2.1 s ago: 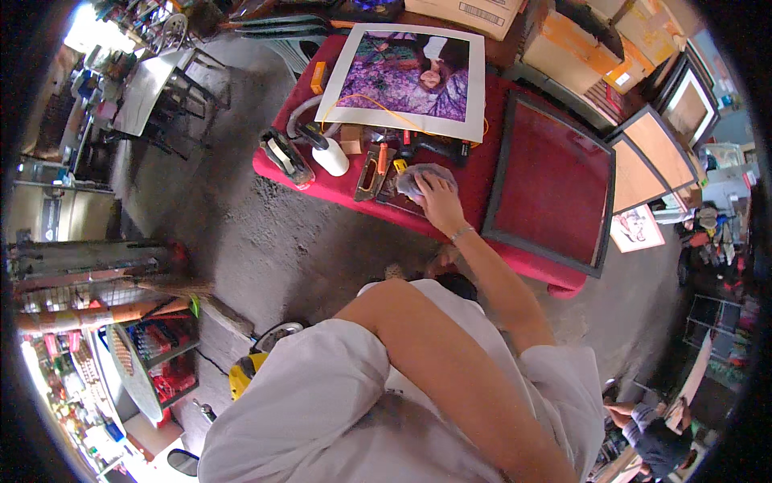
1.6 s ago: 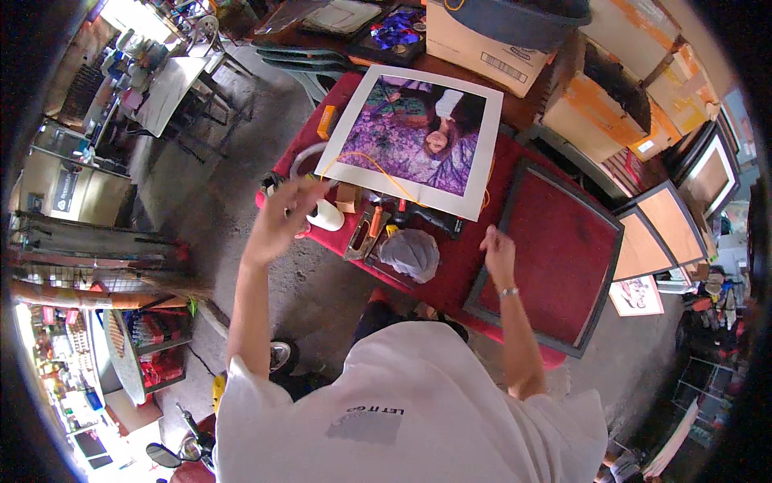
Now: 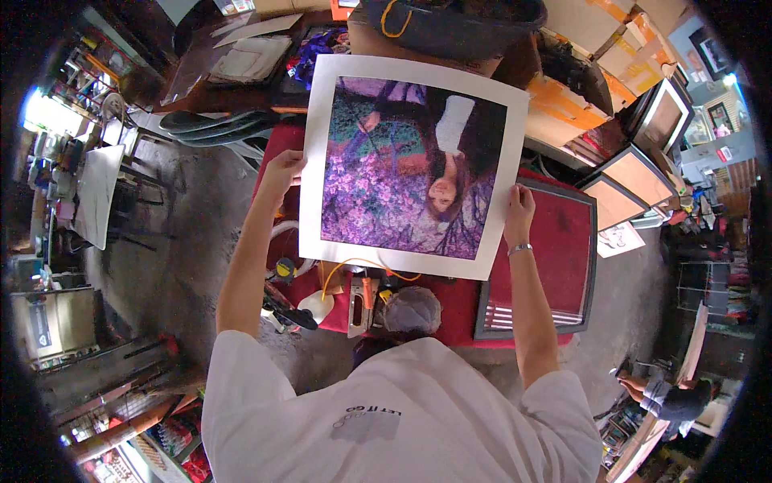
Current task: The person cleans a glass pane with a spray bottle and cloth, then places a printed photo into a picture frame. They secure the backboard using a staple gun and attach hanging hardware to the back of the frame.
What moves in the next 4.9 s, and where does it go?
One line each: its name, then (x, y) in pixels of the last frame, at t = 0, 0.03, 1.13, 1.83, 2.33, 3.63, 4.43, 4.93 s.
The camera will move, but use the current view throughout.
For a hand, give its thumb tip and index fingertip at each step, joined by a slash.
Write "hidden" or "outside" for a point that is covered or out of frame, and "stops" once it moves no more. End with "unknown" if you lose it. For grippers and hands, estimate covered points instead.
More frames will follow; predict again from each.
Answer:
portrait print mounted on backboard: (410, 167) (419, 165) (493, 294) (455, 414) (441, 381) (505, 290) (502, 280) (503, 278)
left hand: (305, 161)/(307, 159) (305, 162)/(307, 159) (258, 435)/(242, 421) (249, 470)/(239, 454) (278, 460)/(278, 450) (426, 285)/(421, 275) (426, 274)/(424, 268) (433, 276)/(427, 264)
right hand: (516, 186)/(512, 186) (518, 187)/(515, 187) (642, 172)/(629, 159) (696, 247)/(688, 218) (613, 181)/(591, 162) (564, 294)/(564, 290) (558, 293)/(560, 288) (556, 294)/(566, 286)

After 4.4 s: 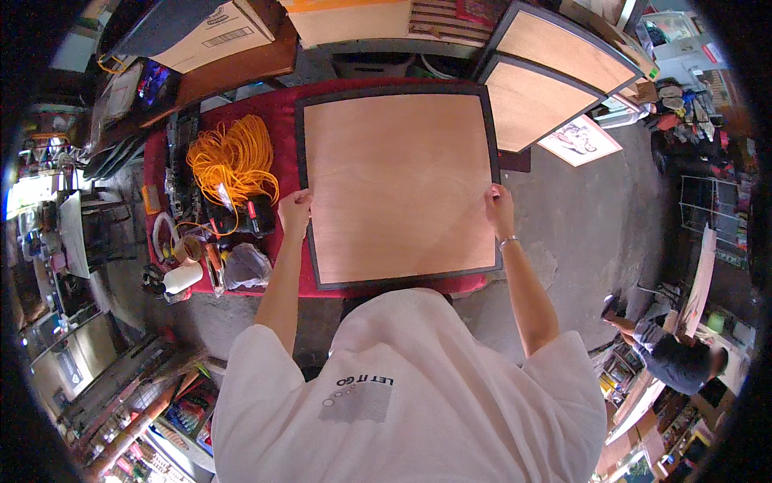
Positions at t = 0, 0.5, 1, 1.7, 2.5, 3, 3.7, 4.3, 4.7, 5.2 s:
dark wooden picture frame with glass: (401, 184) (401, 184) (395, 181) (373, 170) (377, 165) (371, 165) (270, 136) (273, 124) (355, 145) (386, 105)
portrait print mounted on backboard: (401, 186) (398, 182) (398, 181) (388, 176) (398, 177) (399, 175) (335, 158) (336, 153) (386, 169) (396, 165)
left hand: (310, 195)/(309, 190) (314, 195)/(307, 184) (310, 195)/(291, 187) (298, 118)/(285, 98) (311, 117)/(288, 109) (328, 138)/(306, 126) (314, 148)/(308, 130) (318, 149)/(309, 128) (308, 137)/(297, 128) (291, 143)/(288, 146)
right hand: (484, 192)/(488, 187) (480, 193)/(493, 183) (487, 237)/(493, 237) (485, 239)/(490, 238) (497, 225)/(502, 224) (509, 219)/(519, 218) (324, 110)/(318, 106) (331, 104)/(330, 90) (505, 131)/(509, 138) (496, 133)/(500, 132)

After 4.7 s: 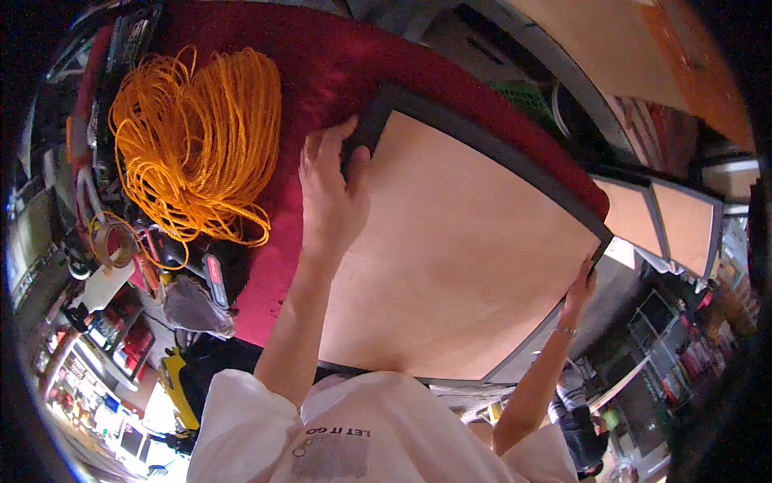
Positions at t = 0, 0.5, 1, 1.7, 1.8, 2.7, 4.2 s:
dark wooden picture frame with glass: (449, 248) (476, 279) (470, 270) (465, 260) (465, 260) (461, 258) (453, 335)
portrait print mounted on backboard: (449, 248) (475, 281) (469, 273) (466, 262) (465, 262) (461, 258) (453, 335)
left hand: (365, 154)/(351, 123) (327, 157)/(317, 141) (366, 164)/(347, 139) (410, 169)/(394, 156) (410, 168)/(394, 154) (404, 154)/(362, 161) (326, 381)/(310, 357)
right hand: (587, 261)/(580, 259) (584, 273)/(584, 264) (580, 276)/(588, 264) (595, 281)/(599, 267) (595, 280)/(600, 265) (588, 258)/(592, 250) (521, 371)/(531, 356)

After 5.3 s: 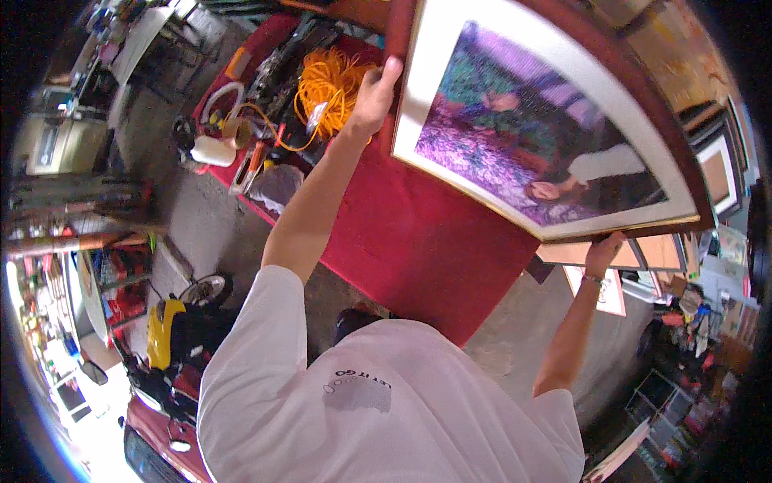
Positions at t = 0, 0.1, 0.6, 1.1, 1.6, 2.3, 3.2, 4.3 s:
dark wooden picture frame with glass: (540, 133) (515, 132) (442, 181) (418, 187) (400, 242) (381, 253) (360, 262) (487, 218)
portrait print mounted on backboard: (537, 135) (512, 133) (445, 179) (420, 185) (398, 239) (379, 252) (363, 265) (477, 227)
left hand: (392, 57)/(407, 74) (377, 48)/(393, 71) (214, 137)/(274, 119) (207, 296)/(238, 259) (276, 368)/(275, 344) (265, 358)/(266, 341) (236, 367)/(250, 338) (261, 218)/(294, 170)
right hand: (597, 227)/(614, 225) (613, 218)/(605, 208) (626, 196)/(607, 189) (609, 94)/(580, 93) (527, 63)/(493, 59) (503, 113)/(470, 88) (619, 223)/(575, 193) (661, 311)/(651, 276)

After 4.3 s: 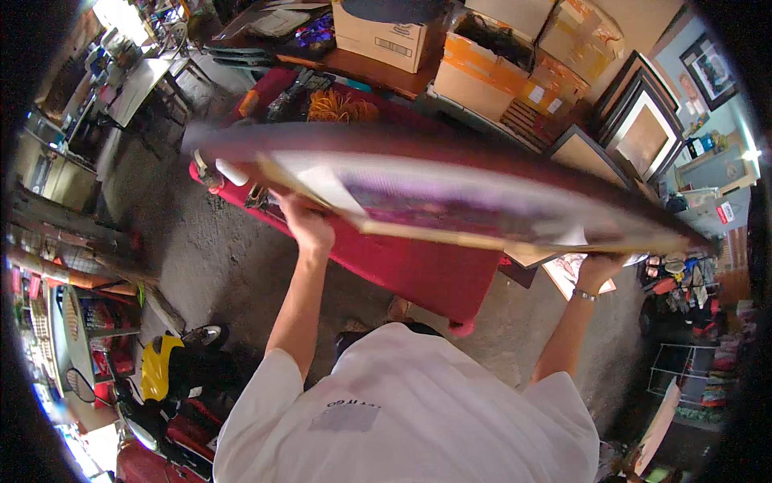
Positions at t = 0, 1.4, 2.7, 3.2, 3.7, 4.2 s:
dark wooden picture frame with glass: (446, 193) (426, 239) (426, 221) stops
portrait print mounted on backboard: (440, 203) (426, 239) (426, 221) stops
dark red staple gun: hidden hidden (294, 195) (293, 226) (467, 227) (500, 217)
left hand: (266, 195)/(291, 168) (368, 205)/(366, 195) (275, 211)/(292, 220) (279, 217)/(302, 218) (428, 203)/(423, 194) (489, 200)/(495, 191)
right hand: (634, 236)/(611, 210) (493, 264)/(503, 269) (306, 209)/(313, 200) (298, 238)/(306, 217) (457, 233)/(458, 230) (495, 217)/(492, 224)

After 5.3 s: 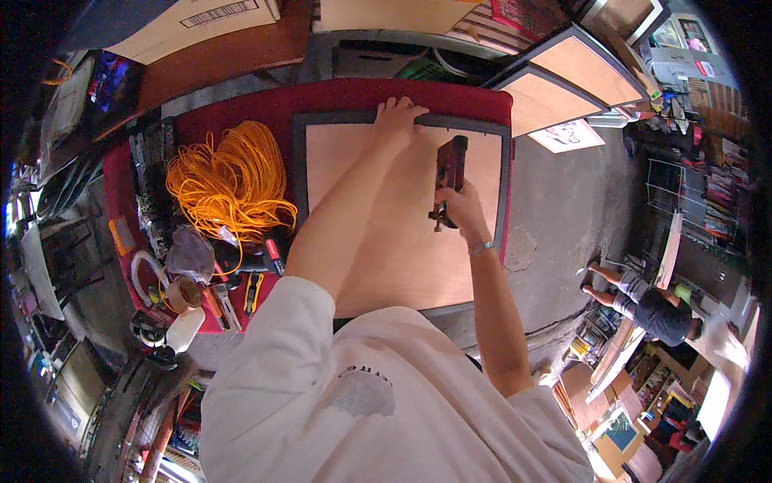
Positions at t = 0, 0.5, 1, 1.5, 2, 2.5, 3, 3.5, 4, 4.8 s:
dark red staple gun: (450, 179) (407, 154) (359, 160) (343, 177) (361, 207) (445, 251) (486, 254) (456, 250) (369, 144) (387, 179)
left hand: (416, 126)/(422, 110) (376, 124)/(383, 108) (325, 122)/(333, 104) (331, 133)/(330, 121) (316, 193)/(348, 179) (395, 258)/(420, 226) (440, 273)/(474, 243) (407, 241)/(433, 233) (318, 159)/(297, 146) (340, 226)/(312, 210)
right hand: (439, 186)/(440, 185) (399, 163)/(401, 168) (353, 167)/(356, 173) (348, 181)/(347, 187) (393, 277)/(406, 264) (480, 286)/(482, 279) (508, 272)/(492, 268) (468, 270)/(459, 252) (370, 150)/(381, 147) (391, 185)/(393, 180)

